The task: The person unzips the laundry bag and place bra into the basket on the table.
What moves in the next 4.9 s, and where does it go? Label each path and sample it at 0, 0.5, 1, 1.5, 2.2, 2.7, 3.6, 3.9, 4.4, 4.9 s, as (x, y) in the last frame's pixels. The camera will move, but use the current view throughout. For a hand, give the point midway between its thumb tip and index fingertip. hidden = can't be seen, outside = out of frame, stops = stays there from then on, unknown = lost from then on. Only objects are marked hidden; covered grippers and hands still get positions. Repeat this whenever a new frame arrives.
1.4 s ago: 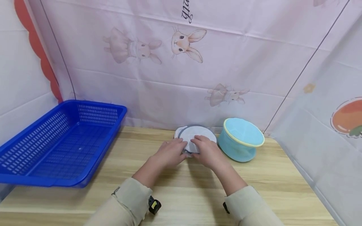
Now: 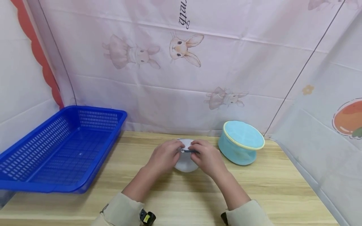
white mesh laundry bag with gray zipper: (186, 156) (184, 166) (181, 169) (178, 171) (176, 173) stops
left hand: (179, 150) (179, 155) (180, 158) stops
right hand: (188, 151) (188, 155) (181, 159) (178, 159) (177, 159) (178, 160) (182, 159) (184, 158) (186, 157) (188, 155)

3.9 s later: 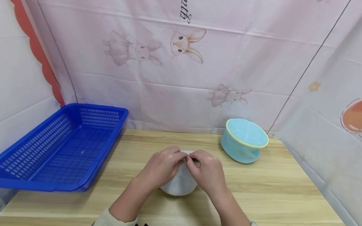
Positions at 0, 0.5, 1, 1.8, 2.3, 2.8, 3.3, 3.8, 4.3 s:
left hand: (183, 159) (182, 157) (182, 158) (181, 157) (181, 156) (180, 155) (179, 154) (176, 153) (183, 156)

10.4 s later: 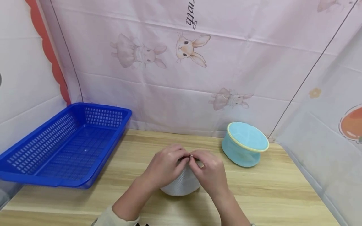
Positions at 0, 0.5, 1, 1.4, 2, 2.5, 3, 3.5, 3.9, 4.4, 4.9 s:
left hand: (187, 158) (185, 156) (182, 154) (187, 159) (184, 156) (180, 154) (187, 159) (184, 158) (181, 155) (182, 155) (186, 159)

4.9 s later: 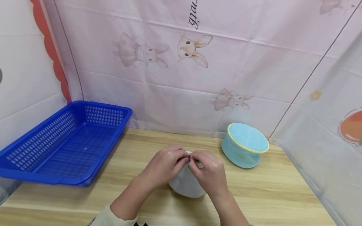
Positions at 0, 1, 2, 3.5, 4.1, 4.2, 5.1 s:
left hand: (187, 159) (181, 154) (186, 158) (188, 158) (185, 156) (185, 156) (187, 160)

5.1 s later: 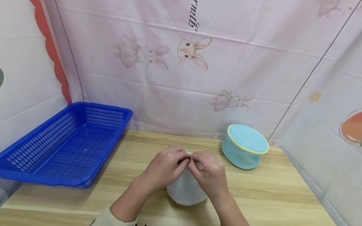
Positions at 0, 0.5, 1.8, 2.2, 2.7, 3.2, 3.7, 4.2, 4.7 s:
right hand: (189, 158) (192, 157) (190, 158) (192, 157) (196, 155) (192, 156) (190, 157) (196, 155) (196, 154)

